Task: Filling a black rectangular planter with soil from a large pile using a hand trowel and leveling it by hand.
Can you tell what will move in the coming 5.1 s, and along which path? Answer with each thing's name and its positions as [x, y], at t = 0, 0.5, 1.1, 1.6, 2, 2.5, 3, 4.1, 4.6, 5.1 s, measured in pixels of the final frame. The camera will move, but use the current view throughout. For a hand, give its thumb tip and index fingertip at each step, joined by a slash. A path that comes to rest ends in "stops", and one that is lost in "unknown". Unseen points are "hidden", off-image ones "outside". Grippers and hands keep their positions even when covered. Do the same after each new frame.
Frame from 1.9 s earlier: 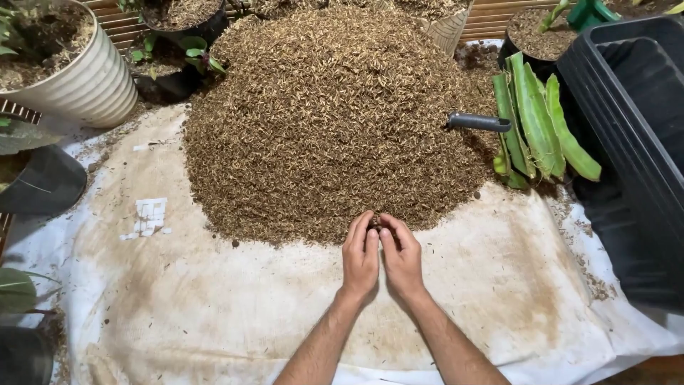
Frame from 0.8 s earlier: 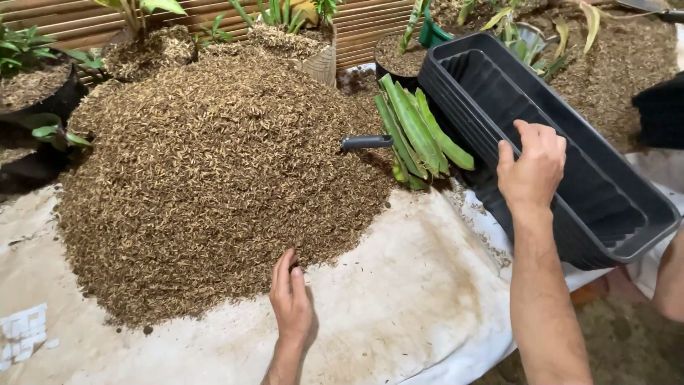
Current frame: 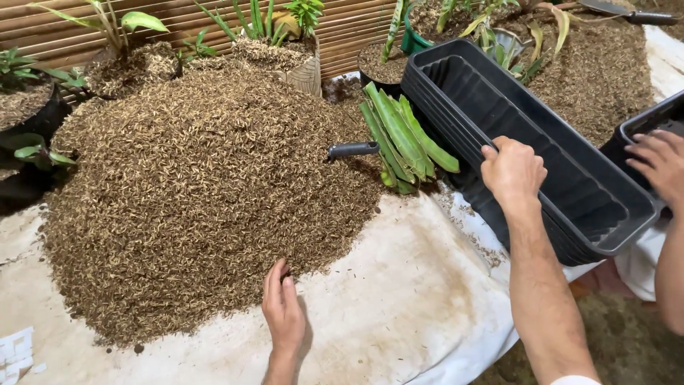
black rectangular planter: [540, 142] [542, 129] [555, 132] [533, 123] [477, 131] [336, 187] [266, 276] [271, 329] [249, 327] [226, 344]
left hand: [288, 279]/[282, 260] [287, 280]/[282, 260] [288, 281]/[283, 261] [289, 282]/[283, 262] [304, 288]/[296, 264] [341, 295]/[323, 254] [296, 357]/[267, 315] outside/[257, 383] outside outside
right hand: [488, 148]/[492, 156] [503, 138]/[510, 152] [496, 152]/[495, 131] [494, 163]/[469, 126] [443, 193]/[407, 157] [338, 251]/[314, 242] [299, 321]/[272, 323] outside/[271, 383] [334, 340]/[314, 336] [364, 334]/[355, 297]

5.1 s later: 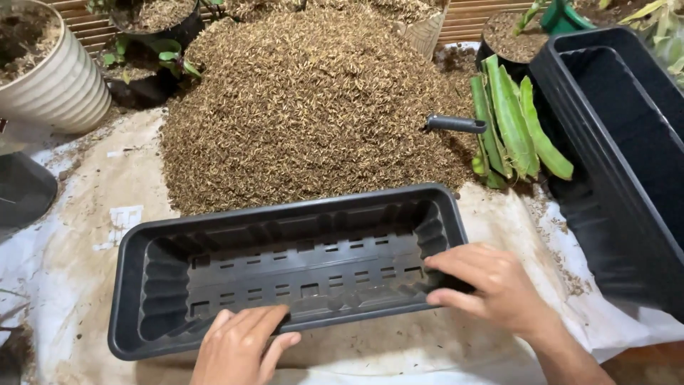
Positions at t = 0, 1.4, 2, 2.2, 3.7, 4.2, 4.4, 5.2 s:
black rectangular planter: [291, 271] [277, 278] stops
black hand trowel: [440, 123] [433, 123] [428, 119] [430, 117] [453, 217] [451, 228] [439, 231] [463, 161]
left hand: [299, 335]/[285, 311] [380, 135]/[388, 83] [381, 131]/[389, 85] [381, 131]/[388, 85] [382, 233]/[392, 188] [348, 267]/[381, 221] [357, 267]/[377, 228] [370, 156]/[362, 108]
right hand: [427, 306]/[426, 269] [444, 128]/[447, 130] [424, 122]/[433, 128] [424, 122]/[433, 127] [453, 224]/[459, 223] [455, 241]/[459, 226] [452, 244]/[459, 223] [482, 172]/[493, 171]

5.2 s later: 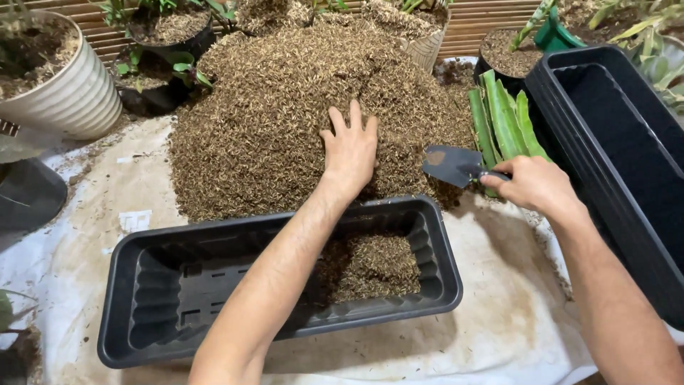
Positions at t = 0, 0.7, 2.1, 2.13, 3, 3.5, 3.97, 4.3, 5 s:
black hand trowel: [464, 169] [422, 147] [425, 152] [425, 152] [451, 201] [443, 240] [489, 182] [482, 197] [430, 161]
left hand: [375, 163]/[368, 118] [372, 147]/[379, 116] [375, 135]/[385, 122] [375, 135]/[385, 122] [353, 193]/[392, 159] [369, 267]/[369, 244] [380, 167]/[370, 140] [383, 153]/[378, 120] [384, 150]/[382, 115]
right hand: [482, 179]/[492, 179] [424, 158]/[429, 162] [426, 157]/[428, 160] [426, 157]/[428, 160] [454, 205]/[455, 199] [456, 255]/[458, 236] [513, 200]/[522, 196] [503, 210]/[508, 212] [434, 176]/[438, 179]

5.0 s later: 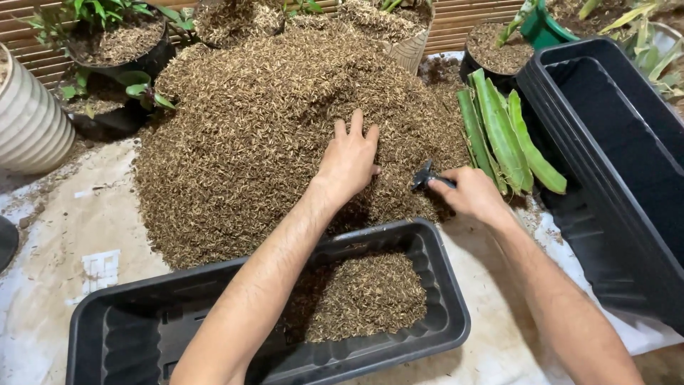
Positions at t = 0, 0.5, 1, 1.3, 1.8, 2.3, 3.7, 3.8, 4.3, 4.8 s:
black hand trowel: [425, 175] [418, 175] [423, 177] [425, 171] [440, 166] [453, 247] [510, 233] [506, 236] [446, 202] [439, 177]
left hand: [375, 170]/[370, 131] [375, 171]/[371, 131] [370, 169]/[370, 132] [366, 157]/[371, 135] [357, 146]/[373, 127] [321, 252]/[360, 220] [384, 179]/[376, 151] [384, 179]/[382, 145] [386, 175]/[390, 137] [383, 175]/[394, 128]
right hand: [431, 193]/[434, 194] [415, 178]/[419, 182] [415, 177]/[418, 180] [415, 175]/[417, 179] [430, 164]/[433, 171] [447, 255]/[451, 238] [536, 248]/[544, 244] [532, 250]/[538, 250] [447, 210]/[447, 209] [431, 183]/[434, 186]

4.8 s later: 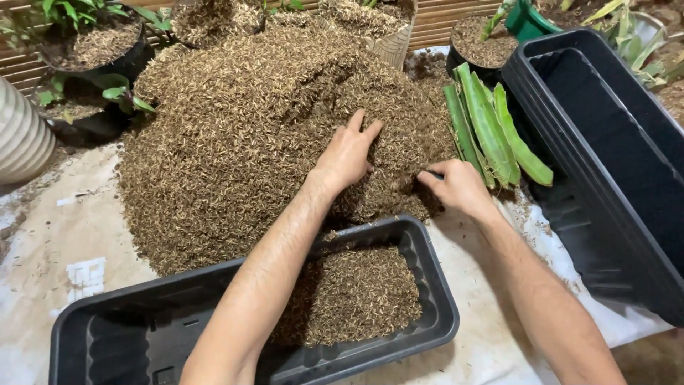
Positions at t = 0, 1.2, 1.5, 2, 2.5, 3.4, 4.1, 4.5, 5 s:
black hand trowel: [425, 173] [437, 269] [425, 270] [463, 200] [459, 200] [464, 218] [421, 177] [432, 171] [434, 210]
thin dry twig: hidden [381, 226] [355, 264] [337, 273] [325, 246] hidden hidden hidden hidden
left hand: [370, 173]/[378, 125] [307, 324]/[342, 266] [336, 330]/[330, 288] [337, 254]/[336, 237] [292, 212]/[321, 191] [361, 169]/[365, 136] [368, 170]/[378, 122] [369, 166]/[381, 124] [349, 219]/[360, 169]
right hand: [418, 180]/[421, 183] [436, 284]/[431, 257] [430, 286]/[425, 257] [497, 235]/[504, 211] [490, 229]/[496, 213] [484, 232]/[489, 233] [417, 183]/[419, 180] [425, 178]/[426, 176] [437, 216]/[433, 204]

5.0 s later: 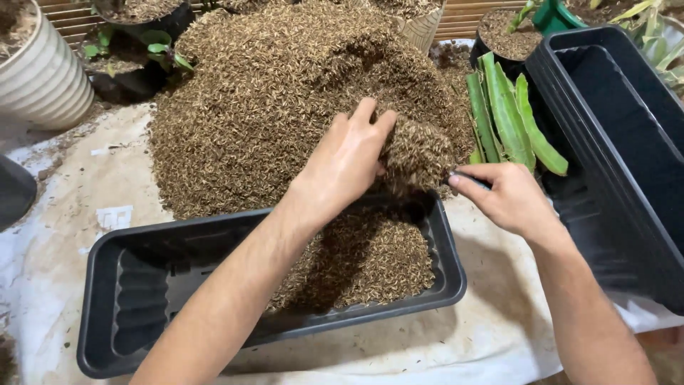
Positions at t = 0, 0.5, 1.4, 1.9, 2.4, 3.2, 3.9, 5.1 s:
black hand trowel: [451, 175] [419, 227] [409, 199] [420, 197] [419, 199] [428, 198] [496, 219] [432, 147]
left hand: [372, 175]/[387, 126] [318, 266]/[318, 230] [413, 281]/[421, 240] [415, 293]/[438, 273] [405, 286]/[427, 257] [382, 291]/[399, 252] [401, 194]/[404, 159] [389, 134]/[397, 84]
right hand: [454, 180]/[451, 171] [426, 241]/[422, 219] [437, 225]/[442, 204] [445, 223]/[449, 205] [446, 228]/[451, 208] [454, 227]/[458, 209] [521, 239]/[520, 244] [423, 153]/[426, 157]

